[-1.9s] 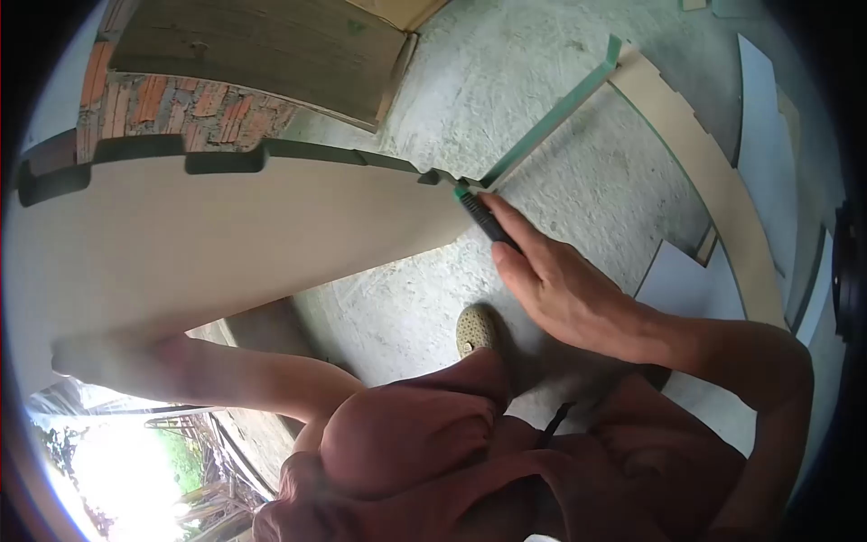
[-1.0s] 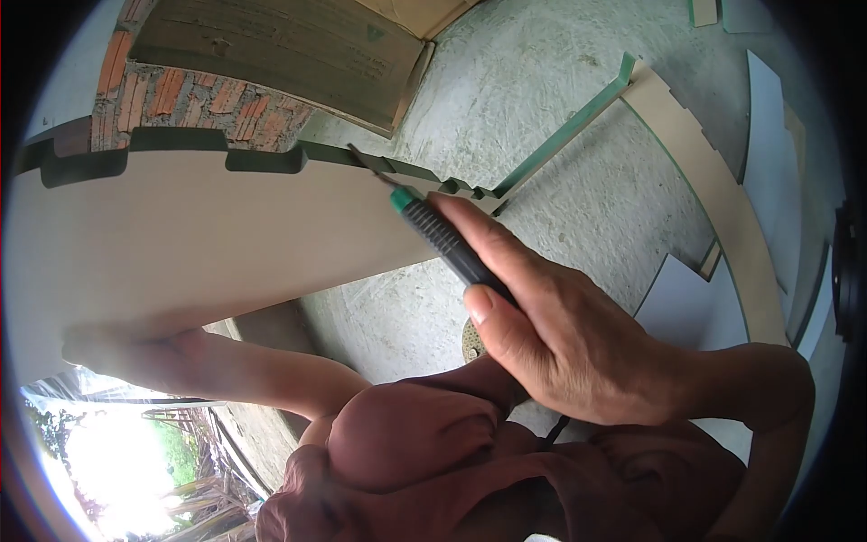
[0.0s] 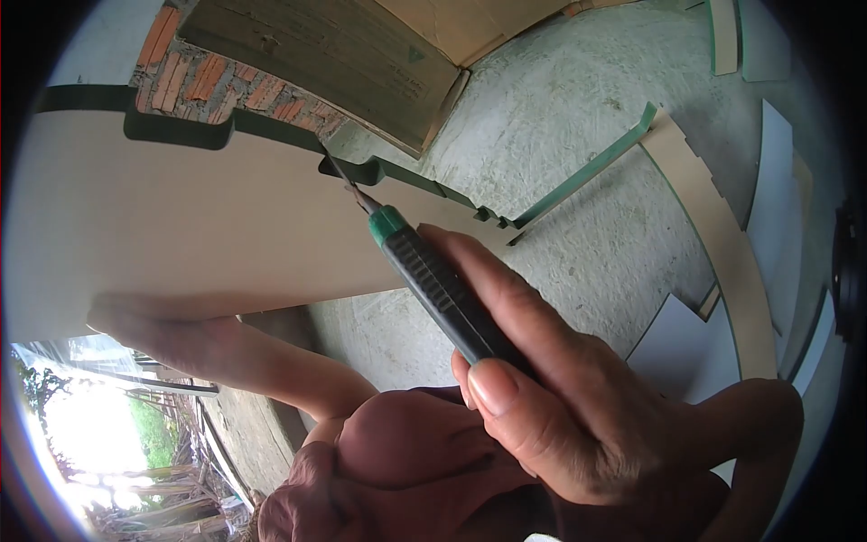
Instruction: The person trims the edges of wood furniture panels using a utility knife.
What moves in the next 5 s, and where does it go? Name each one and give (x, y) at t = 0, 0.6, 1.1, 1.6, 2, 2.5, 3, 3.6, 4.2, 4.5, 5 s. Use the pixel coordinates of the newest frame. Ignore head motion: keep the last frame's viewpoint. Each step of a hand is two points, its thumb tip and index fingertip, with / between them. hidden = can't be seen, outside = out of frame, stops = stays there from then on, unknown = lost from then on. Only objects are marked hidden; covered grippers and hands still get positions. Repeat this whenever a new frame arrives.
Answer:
green and black utility knife: (433, 287) (484, 313) (470, 331) (419, 326) (433, 296) (444, 255) (538, 120) (356, 282) (356, 320) (322, 366) outside
long notched beige wood panel with green edges: (183, 217) (177, 218) (176, 219) (172, 220) (174, 222) (175, 223) (100, 198) (98, 205) (107, 192) (100, 183) (76, 176)
left hand: (111, 307)/(115, 278) (121, 293)/(122, 269) (130, 280)/(129, 260) (131, 284)/(125, 269) (123, 292)/(122, 278) (102, 315)/(98, 279) (104, 319)/(114, 266) (111, 327)/(114, 274) (112, 321)/(118, 270) (112, 316)/(127, 259) (108, 308)/(130, 245)
right hand: (449, 453)/(451, 227) (532, 274)/(395, 299) (536, 272)/(379, 317) (439, 378)/(409, 267) (471, 386)/(456, 258) (542, 324)/(485, 216) (663, 284)/(548, 41) (425, 450)/(375, 149) unknown

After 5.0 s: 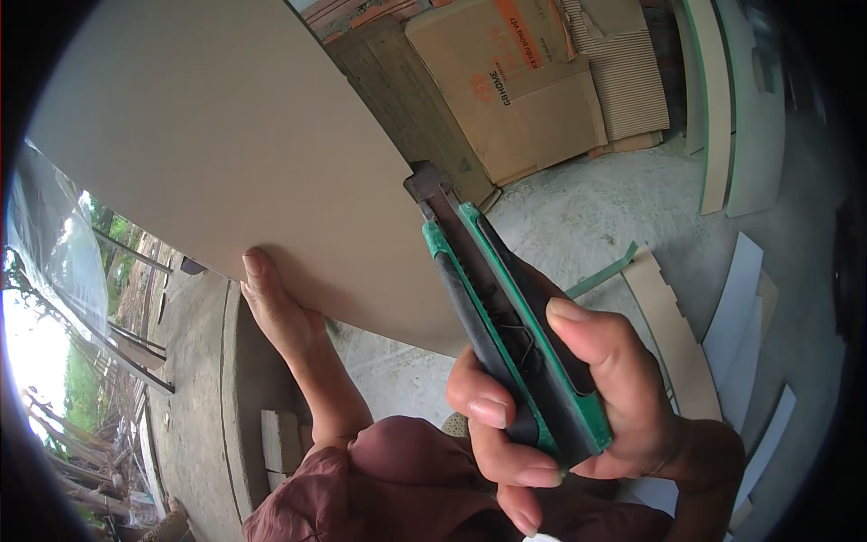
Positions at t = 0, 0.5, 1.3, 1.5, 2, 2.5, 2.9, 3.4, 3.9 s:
green and black utility knife: (508, 318) (513, 311) (541, 248) (601, 103) (315, 20) (454, 38) (495, 127) (511, 95) (505, 189)
long notched beige wood panel with green edges: (244, 142) (249, 142) (234, 135) (224, 99) (207, 72) (213, 68) (204, 74) (198, 78) (195, 80)
left hand: (236, 258)/(251, 224) (240, 259)/(252, 227) (241, 265)/(256, 225) (249, 229)/(275, 204) (254, 208)/(284, 198) (262, 210)/(293, 197) (254, 213)/(284, 201) (258, 225)/(284, 207) (255, 227)/(284, 216)
right hand: (562, 272)/(439, 268) (538, 325)/(491, 259) (570, 301)/(553, 216) (640, 134)/(589, 46) (281, 14)/outside outside (529, 115)/(460, 71) (539, 64)/(465, 50) (526, 176)/(464, 135)

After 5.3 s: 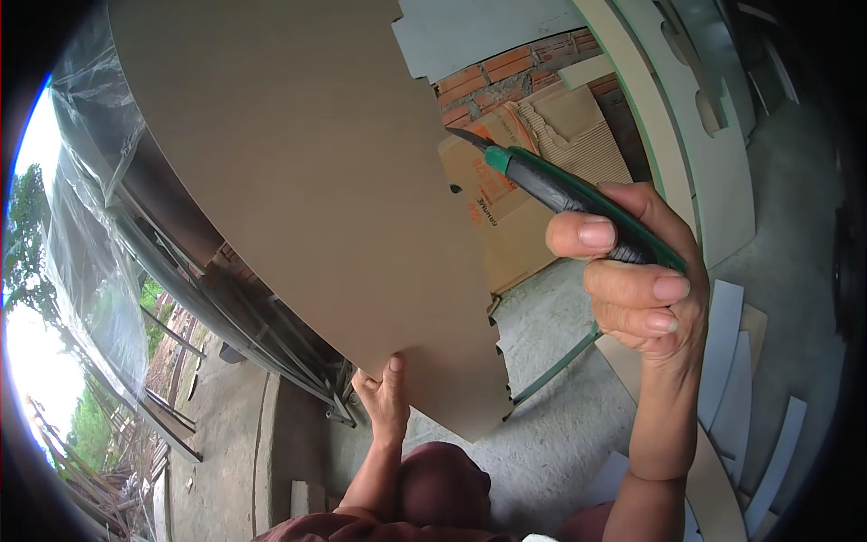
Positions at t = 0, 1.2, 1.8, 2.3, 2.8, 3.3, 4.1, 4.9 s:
green and black utility knife: (569, 196) (529, 278) (519, 288) (549, 271) (594, 221) (536, 240) (564, 201) (588, 30)
long notched beige wood panel with green edges: (318, 190) (301, 194) (298, 199) (303, 197) (304, 197) (299, 196) (301, 196) (334, 172)
left hand: (391, 356)/(400, 362) (385, 359)/(387, 388) (381, 364)/(387, 380) (388, 366)/(393, 377) (388, 373)/(392, 377) (384, 370)/(392, 371) (384, 368)/(394, 373) (390, 368)/(395, 384)
right hand: (598, 176)/(569, 192) (571, 226)/(484, 197) (550, 286)/(505, 209) (571, 310)/(535, 232) (667, 178)/(564, 129) (590, 226)/(520, 163) (633, 133)/(526, 103) (634, 6)/(512, 16)

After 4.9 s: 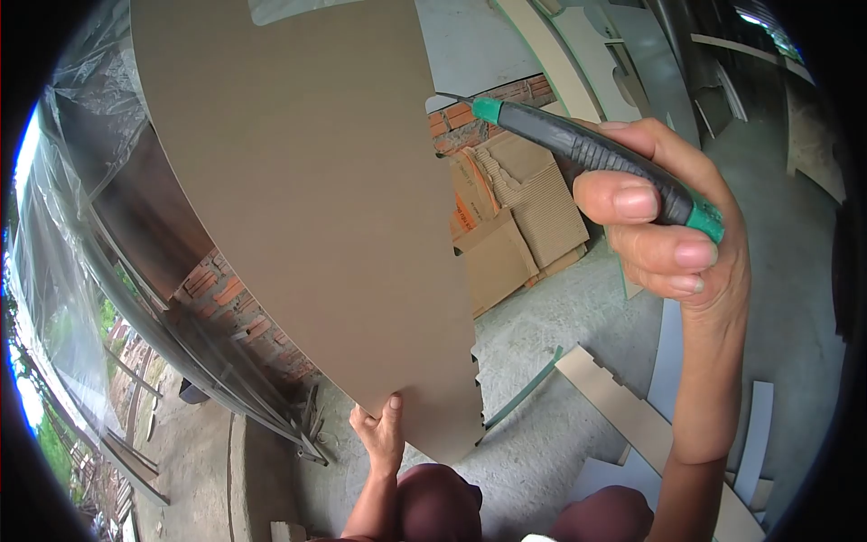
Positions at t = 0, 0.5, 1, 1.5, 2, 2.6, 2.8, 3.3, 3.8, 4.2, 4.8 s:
green and black utility knife: (583, 149) (581, 141) (520, 223) (514, 229) (550, 55) (517, 176) outside hidden hidden outside (279, 33)
long notched beige wood panel with green edges: (332, 217) (328, 216) (322, 219) (327, 219) (345, 212) (359, 206) (377, 188) (401, 155) (401, 162) (368, 166) (372, 169)
left hand: (391, 393)/(392, 409) (388, 393)/(390, 407) (384, 392)/(386, 406) (386, 391)/(387, 399) (390, 391)/(388, 395) (384, 376)/(383, 375) (389, 357)/(388, 356) (391, 372)/(386, 356) (385, 382)/(379, 368) (369, 370)/(371, 370) (376, 346)/(376, 347)
right hand: (610, 125)/(547, 145) (597, 108)/(507, 125) (530, 187)/(477, 137) (547, 229)/(497, 179) outside (518, 108)/(475, 96) outside unknown

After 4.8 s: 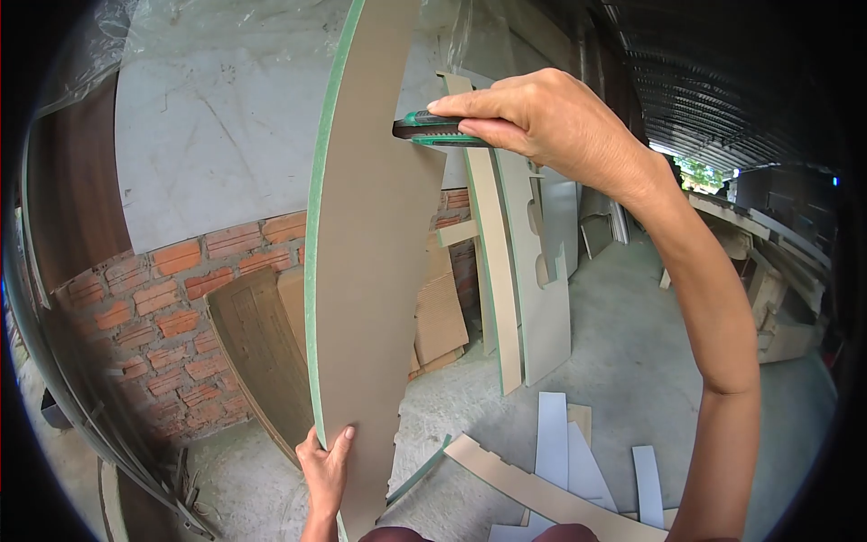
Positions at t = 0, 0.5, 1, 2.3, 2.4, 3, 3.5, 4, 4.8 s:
green and black utility knife: (447, 130) (586, 124) (472, 288) outside outside (744, 63) (352, 253) (322, 305) (497, 333)
long notched beige wood panel with green edges: (366, 257) (385, 258) (466, 255) (535, 257) (539, 255) (470, 272) (345, 313) (331, 332) (420, 350)
left hand: (350, 425)/(340, 426) (356, 415)/(347, 412) (428, 348)/(416, 345) (437, 395)/(422, 385) (437, 401)/(422, 388) (405, 387)/(394, 376) (344, 387)/(341, 384) (330, 413)/(324, 402) (383, 160)/(436, 164)
right hand: (460, 127)/(433, 109) (606, 144)/(605, 109) (524, 295)/(464, 287) (719, 21)/outside (724, 10)/outside (736, 75)/(735, 70) (359, 255)/(341, 209) (326, 337)/(307, 283) (495, 347)/(486, 304)

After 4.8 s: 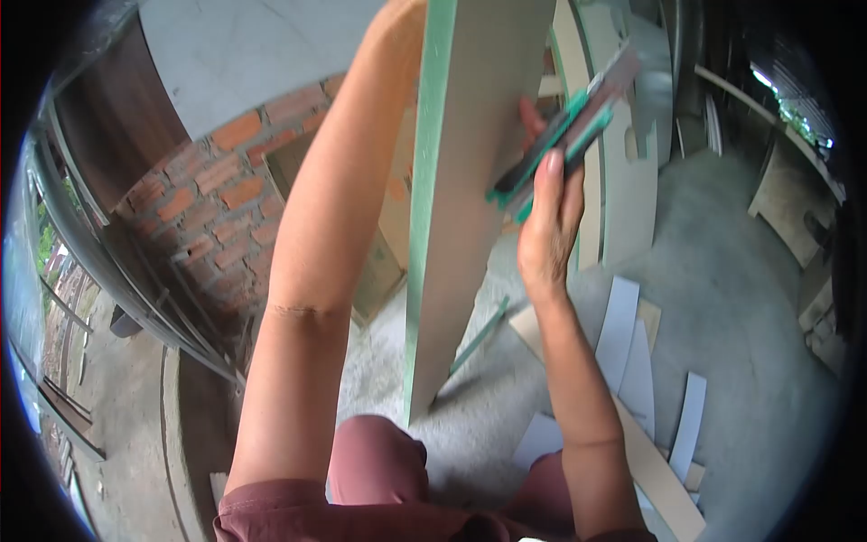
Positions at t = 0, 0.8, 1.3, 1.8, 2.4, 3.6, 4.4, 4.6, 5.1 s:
green and black utility knife: (562, 142) (570, 128) (595, 150) (616, 170) (506, 172) (476, 42) (491, 126) (490, 179) (507, 271)
long notched beige wood panel with green edges: (467, 163) (433, 124) (414, 140) (401, 151) (342, 94) (381, 98) (392, 115) (385, 119) (390, 153)
right hand: (557, 153)/(550, 109) (569, 140)/(550, 135) unknown

